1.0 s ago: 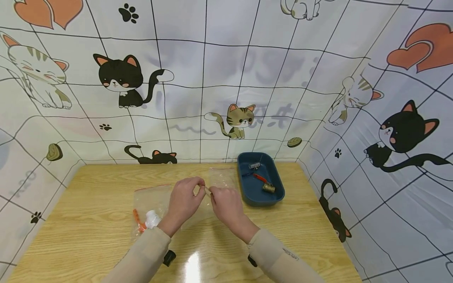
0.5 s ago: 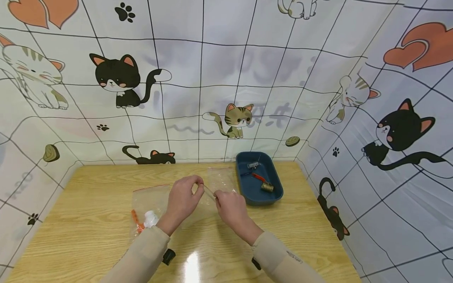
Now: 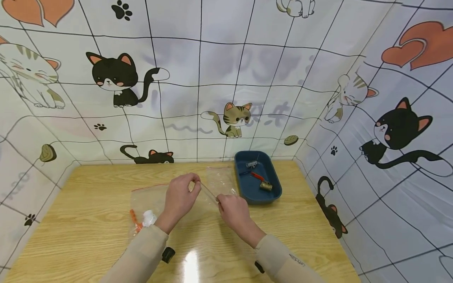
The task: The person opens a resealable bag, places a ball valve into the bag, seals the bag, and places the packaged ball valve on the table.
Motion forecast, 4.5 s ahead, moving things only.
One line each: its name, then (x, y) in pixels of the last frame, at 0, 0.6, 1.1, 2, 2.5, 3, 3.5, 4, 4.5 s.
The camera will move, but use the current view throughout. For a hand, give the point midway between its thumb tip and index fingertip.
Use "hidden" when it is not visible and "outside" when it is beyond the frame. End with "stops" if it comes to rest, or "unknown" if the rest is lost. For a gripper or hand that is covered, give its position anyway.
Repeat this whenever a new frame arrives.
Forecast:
left hand: (202, 183) (203, 184) (210, 179) (211, 184) (204, 187) stops
right hand: (221, 202) (217, 200) (217, 190) stops

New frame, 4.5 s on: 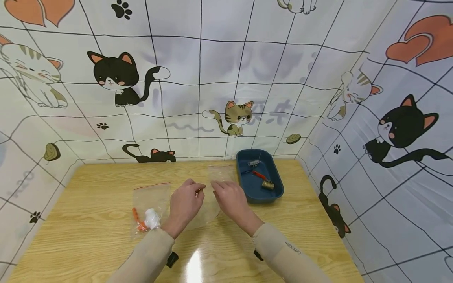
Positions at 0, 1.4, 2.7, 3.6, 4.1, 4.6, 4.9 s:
clear resealable plastic bag: (199, 204) (193, 204) (192, 205) stops
brass ball valve with red handle: (265, 182) (265, 182) hidden hidden (251, 182) (245, 181) (233, 182)
right hand: (215, 188) (265, 181) (255, 188) (256, 192) (253, 182) (248, 179) (236, 181)

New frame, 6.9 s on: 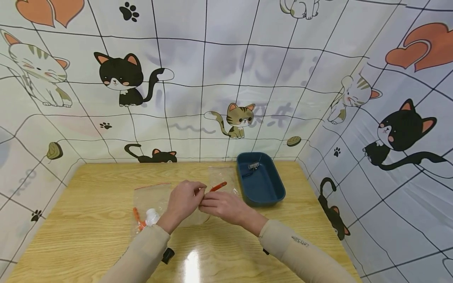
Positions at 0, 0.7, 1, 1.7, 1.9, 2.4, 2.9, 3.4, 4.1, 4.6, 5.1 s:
clear resealable plastic bag: (190, 207) (190, 207) (190, 207) (189, 206) (190, 206) (188, 206) (189, 205) (190, 204) (194, 204) (198, 207) (201, 210)
brass ball valve with red handle: (209, 196) (206, 203) (202, 202) (199, 209) (196, 212) (194, 211) (194, 210) (191, 207) (201, 220) (206, 221) (205, 223)
left hand: (208, 189) (211, 190) (211, 191) (209, 187) (208, 185) (205, 181) (203, 180) (198, 179) (185, 182) (188, 192) (189, 199)
right hand: (206, 209) (207, 214) (204, 215) (207, 217) (208, 216) (205, 215) (202, 214) (200, 216) (208, 198) (215, 200) (220, 195)

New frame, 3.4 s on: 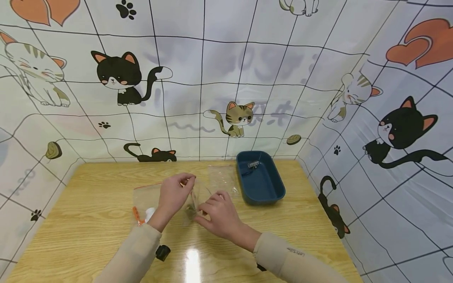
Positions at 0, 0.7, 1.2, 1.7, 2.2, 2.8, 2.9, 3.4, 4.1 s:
clear resealable plastic bag: (190, 204) (193, 203) (197, 206) (201, 209) (201, 209) (198, 208) stops
brass ball valve with red handle: (190, 207) (200, 219) (205, 220) (204, 222) (201, 217) (201, 215) (200, 215) (201, 215) (196, 215)
left hand: (197, 178) (185, 182) (187, 191) (188, 199) (190, 196) (194, 190) (195, 191) (194, 196) (199, 193)
right hand: (199, 215) (207, 198) (215, 199) (219, 194) (222, 188) (206, 193) (203, 193) stops

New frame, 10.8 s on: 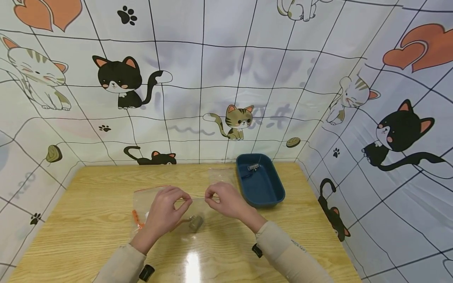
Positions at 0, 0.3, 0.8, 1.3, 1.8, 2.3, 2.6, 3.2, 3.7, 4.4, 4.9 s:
left hand: (194, 202) (194, 202) (194, 202) (194, 203) (194, 203) (192, 200) (184, 199) (190, 201) (188, 201) (188, 200) (185, 201)
right hand: (208, 201) (210, 201) (213, 201) (217, 201) (221, 200) (222, 200) (221, 199) (193, 200) (189, 198) (193, 198) (203, 198)

